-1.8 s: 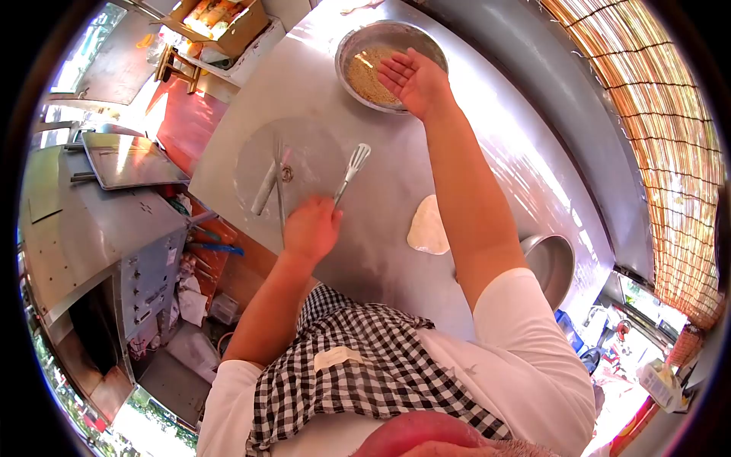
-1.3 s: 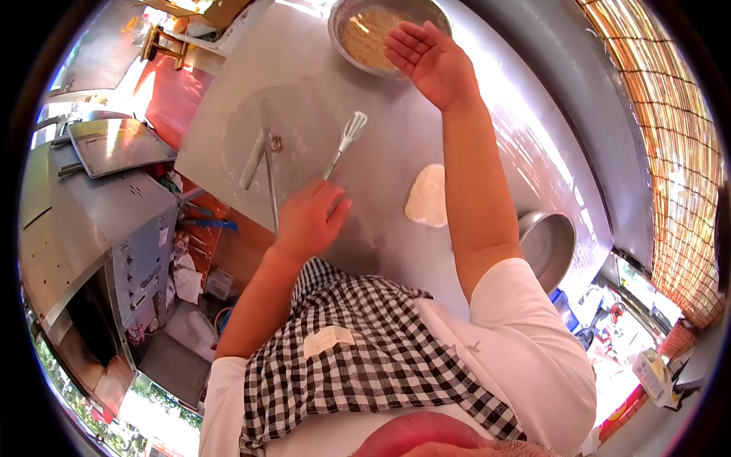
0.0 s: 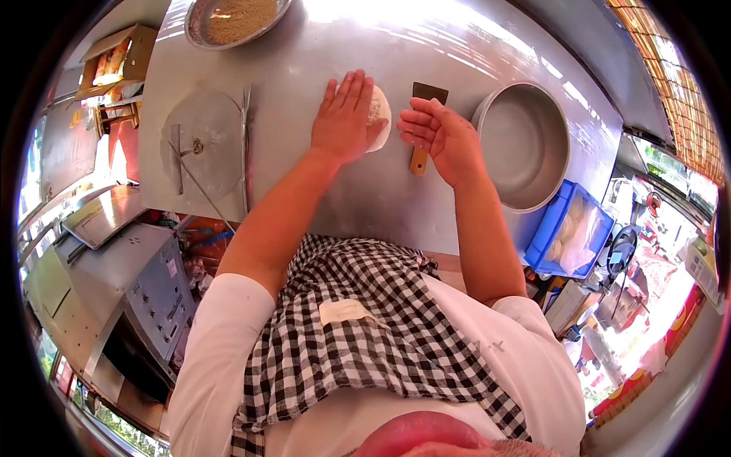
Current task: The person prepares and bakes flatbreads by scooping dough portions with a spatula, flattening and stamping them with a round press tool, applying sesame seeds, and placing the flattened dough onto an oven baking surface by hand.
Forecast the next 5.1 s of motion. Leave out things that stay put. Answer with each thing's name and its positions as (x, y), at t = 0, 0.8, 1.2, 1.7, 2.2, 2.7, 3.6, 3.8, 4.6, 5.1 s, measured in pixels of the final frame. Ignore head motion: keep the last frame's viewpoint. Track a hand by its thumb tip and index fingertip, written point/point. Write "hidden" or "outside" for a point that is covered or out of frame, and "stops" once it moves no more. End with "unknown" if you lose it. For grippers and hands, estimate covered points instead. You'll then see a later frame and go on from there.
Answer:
long metal tongs: (226, 177) (226, 177) (226, 177) (226, 177) (227, 176) (164, 178) (178, 68) (178, 85) stops
round metal press with T-handle: (200, 146) (200, 146) (200, 146) (200, 146) (200, 146) (200, 146) (200, 146) (200, 146) (270, 160) (251, 167)
left hand: (381, 119)/(370, 82) (383, 159)/(393, 125) (376, 141)/(374, 100) (307, 163)/(294, 130) (219, 192)/(207, 190) (148, 178)/(149, 177) (154, 76)/(152, 71) (162, 111)/(148, 112) (255, 167)/(248, 159) (244, 173)/(235, 169)
right hand: (435, 102)/(411, 105) (444, 147)/(424, 148) (429, 130)/(408, 132) (376, 109)/(359, 113) (390, 108)/(377, 110) (412, 127)/(400, 127) (411, 140)/(402, 140) (399, 136)/(392, 136) (425, 119)/(415, 118) (509, 140)/(517, 135)

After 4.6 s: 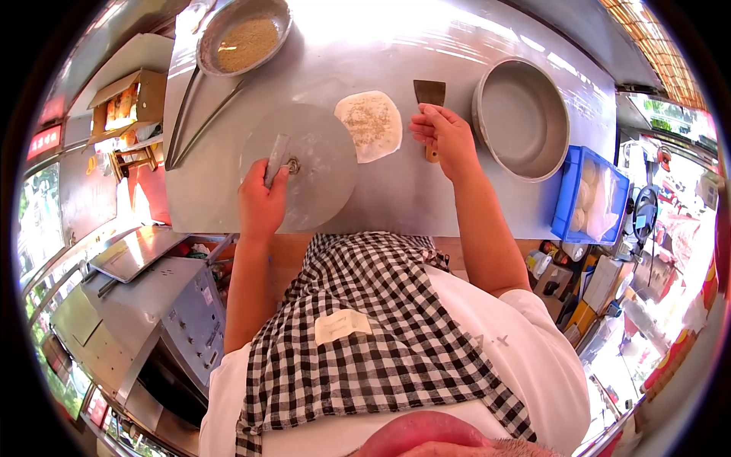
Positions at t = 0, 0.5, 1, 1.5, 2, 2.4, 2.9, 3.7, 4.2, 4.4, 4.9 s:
round metal press with T-handle: (295, 166) (278, 176) (279, 179) (280, 176) (362, 122) stops
wooden-handled metal spatula: (431, 114) (431, 114) (431, 114) (432, 111) (452, 108) (449, 115) stops
left hand: (283, 170)/(274, 165) (272, 179)/(263, 177) (272, 183)/(263, 182) (274, 181)/(265, 180) (364, 128)/(354, 121) (338, 94)/(337, 89) (366, 111)/(359, 84) stops
right hand: (427, 106)/(418, 108) (509, 117)/(516, 111) (413, 102)/(404, 104) (429, 132)/(433, 108) (437, 137)/(446, 111) (416, 125)/(421, 97) (372, 106)/(379, 78) (375, 106)/(383, 77) (376, 95)/(382, 68) (373, 105)/(381, 77) (376, 105)/(382, 78)

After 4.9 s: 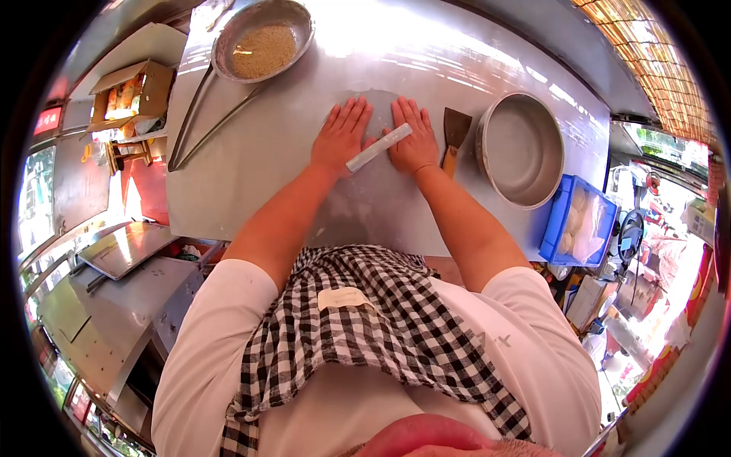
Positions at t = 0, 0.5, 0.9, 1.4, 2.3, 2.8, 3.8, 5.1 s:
round metal press with T-handle: (376, 144) (376, 138) (369, 143) (368, 145) (375, 145) (372, 145) (371, 138) (286, 136)
right hand: (387, 128)/(395, 102) (389, 129)/(396, 103) (391, 136)/(401, 107) (390, 137)/(399, 109) (387, 131)/(395, 106) (387, 126)/(399, 100) (390, 127)/(397, 100) (427, 151)/(434, 141)

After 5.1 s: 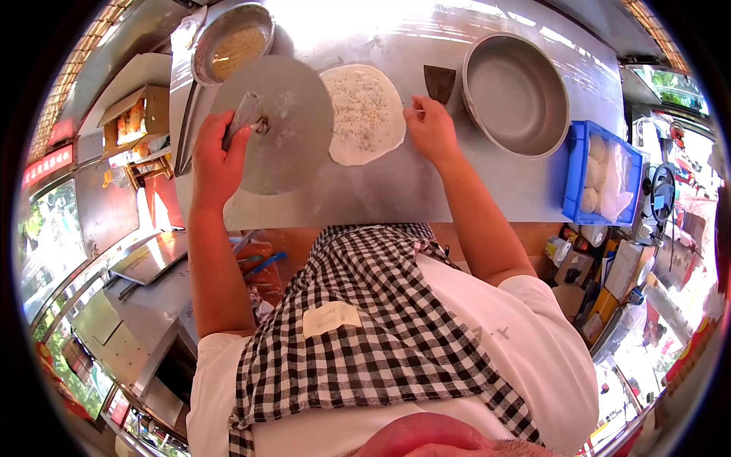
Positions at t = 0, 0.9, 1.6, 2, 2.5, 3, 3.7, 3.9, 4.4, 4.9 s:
round metal press with T-handle: (267, 125) (247, 172) stops
sesame-topped flatbread dough: (361, 114) (351, 114) (308, 113) (302, 185) (260, 272) (226, 378) (202, 415) (196, 402) (200, 390) (196, 384)
left hand: (246, 128)/(235, 115) (231, 156)/(215, 137) (317, 123)/(326, 119) (323, 174)/(321, 164) (275, 259)/(267, 247) (220, 377)/(218, 373) (199, 415)/(201, 416) (190, 402)/(190, 401) (191, 385)/(183, 383) (187, 382)/(179, 378)
right hand: (406, 111)/(413, 101) (389, 98)/(391, 100) (298, 143)/(312, 139) (302, 237)/(309, 225) (294, 324)/(282, 309) (257, 366)/(252, 357) (212, 350)/(209, 342) (210, 351)/(207, 343) (213, 361)/(210, 352) (214, 354)/(211, 345)

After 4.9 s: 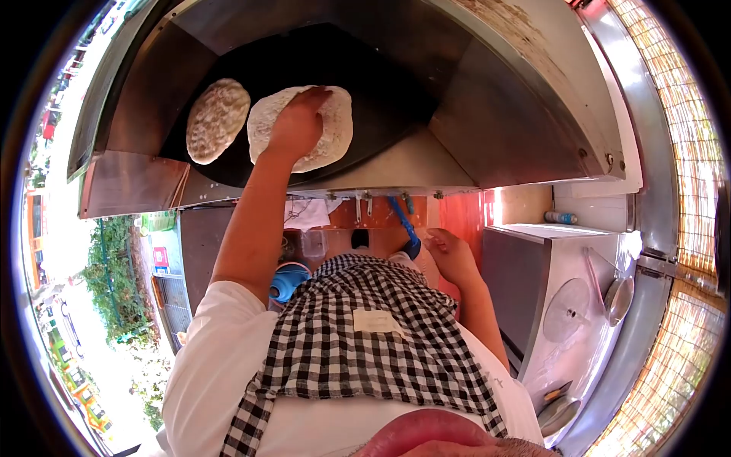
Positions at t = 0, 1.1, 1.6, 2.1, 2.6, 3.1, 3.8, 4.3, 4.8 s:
sesame-topped flatbread dough: (300, 128) (321, 120) (326, 118) (325, 112) (337, 111) (343, 107) (360, 97) (359, 93) (359, 90)
left hand: (319, 113)/(328, 91) (322, 106)/(295, 80) (330, 101)/(313, 66) (349, 180)/(344, 130) (331, 166)/(314, 121) (339, 153)/(317, 107) (339, 115)/(318, 78) (360, 151)/(353, 104) (366, 154)/(352, 109)
right hand: (426, 242)/(430, 231) (407, 243)/(412, 232) (399, 244)/(403, 235) (396, 246)/(401, 238) (397, 251)/(401, 244) (400, 251)/(404, 243) (396, 241)/(401, 233) (399, 243)/(405, 236) (400, 243)/(407, 233)

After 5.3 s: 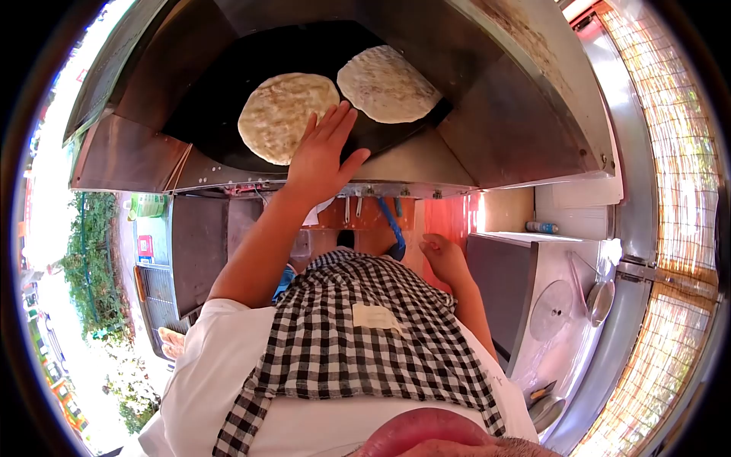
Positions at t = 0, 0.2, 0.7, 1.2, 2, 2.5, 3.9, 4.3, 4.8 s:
left hand: (363, 151)/(351, 110) (339, 171)/(329, 134) (320, 240)/(306, 213) (298, 285)/(289, 278) (272, 312)/(275, 313) (315, 352)/(315, 353) (297, 375)/(298, 376) (308, 360)/(309, 364) (334, 353)/(331, 349)
right hand: (421, 245)/(426, 237) (424, 245)/(428, 236) (424, 246)/(424, 236) (418, 255)/(421, 243) (385, 298)/(389, 284) (442, 319)/(444, 310) (424, 367)/(423, 364) (454, 379)/(454, 372) unknown

